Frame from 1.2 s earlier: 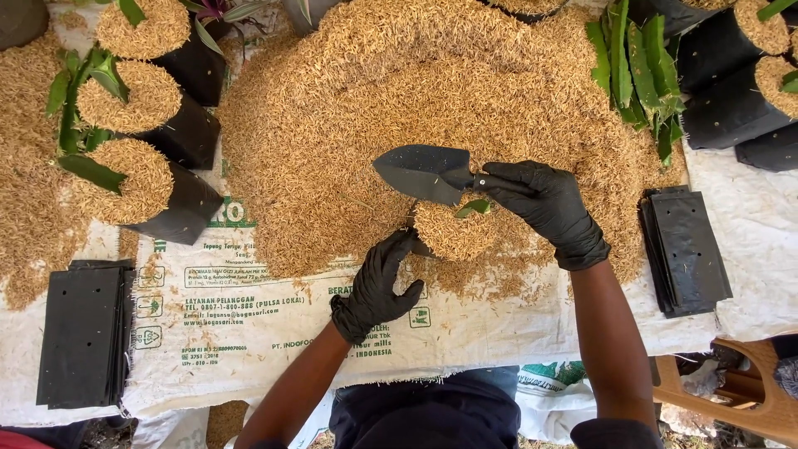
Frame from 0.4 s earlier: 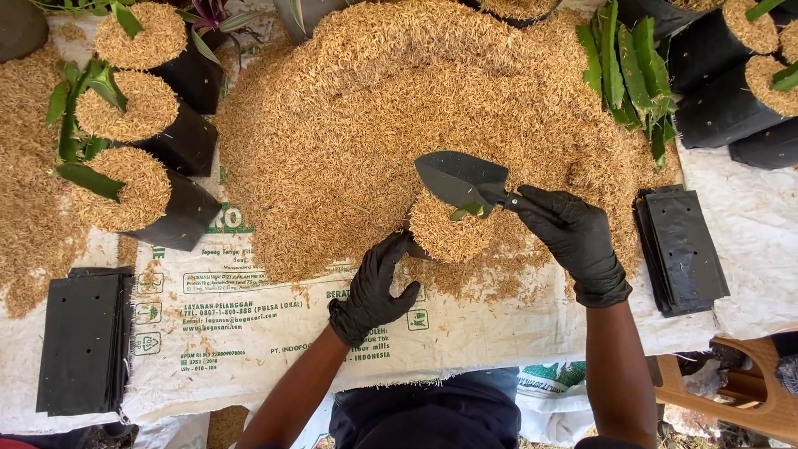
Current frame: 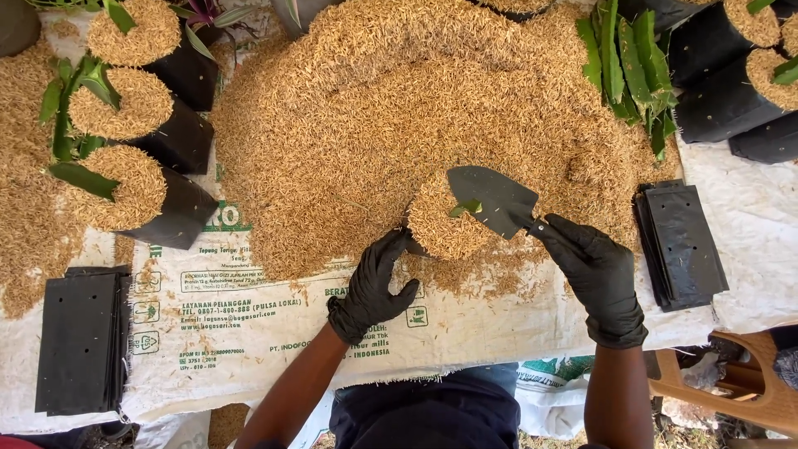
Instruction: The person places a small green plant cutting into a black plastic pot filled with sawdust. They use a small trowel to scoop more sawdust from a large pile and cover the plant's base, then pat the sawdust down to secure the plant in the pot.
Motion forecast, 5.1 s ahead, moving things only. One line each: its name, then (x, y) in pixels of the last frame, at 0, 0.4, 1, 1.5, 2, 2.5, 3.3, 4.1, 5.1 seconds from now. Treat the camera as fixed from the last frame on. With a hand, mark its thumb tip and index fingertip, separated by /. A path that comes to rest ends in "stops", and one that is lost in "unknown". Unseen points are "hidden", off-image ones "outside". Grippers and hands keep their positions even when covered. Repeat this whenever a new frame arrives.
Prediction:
black garden trowel: (506, 210) (524, 258) (487, 278) (453, 258) (474, 283) (518, 258) (516, 249) stops
black plastic pot with sawdust and green cutting: (448, 218) (448, 218) (448, 218) (448, 218) (448, 218) (448, 218) (448, 218) (447, 228) (81, 350)
left hand: (429, 281)/(413, 238) (416, 274)/(419, 247) (417, 276)/(404, 240) (418, 279)/(407, 239) (416, 276)/(407, 239) (417, 275)/(410, 241) (415, 268)/(392, 230) (448, 260)/(403, 197) (208, 313)/(93, 350)
right hand: (544, 239)/(552, 225) (563, 297)/(571, 274) (527, 324)/(537, 298) (483, 308)/(490, 286) (511, 332)/(518, 307) (545, 307)/(558, 291) (528, 280)/(552, 263) (443, 266)/(468, 207) (173, 343)/(119, 266)

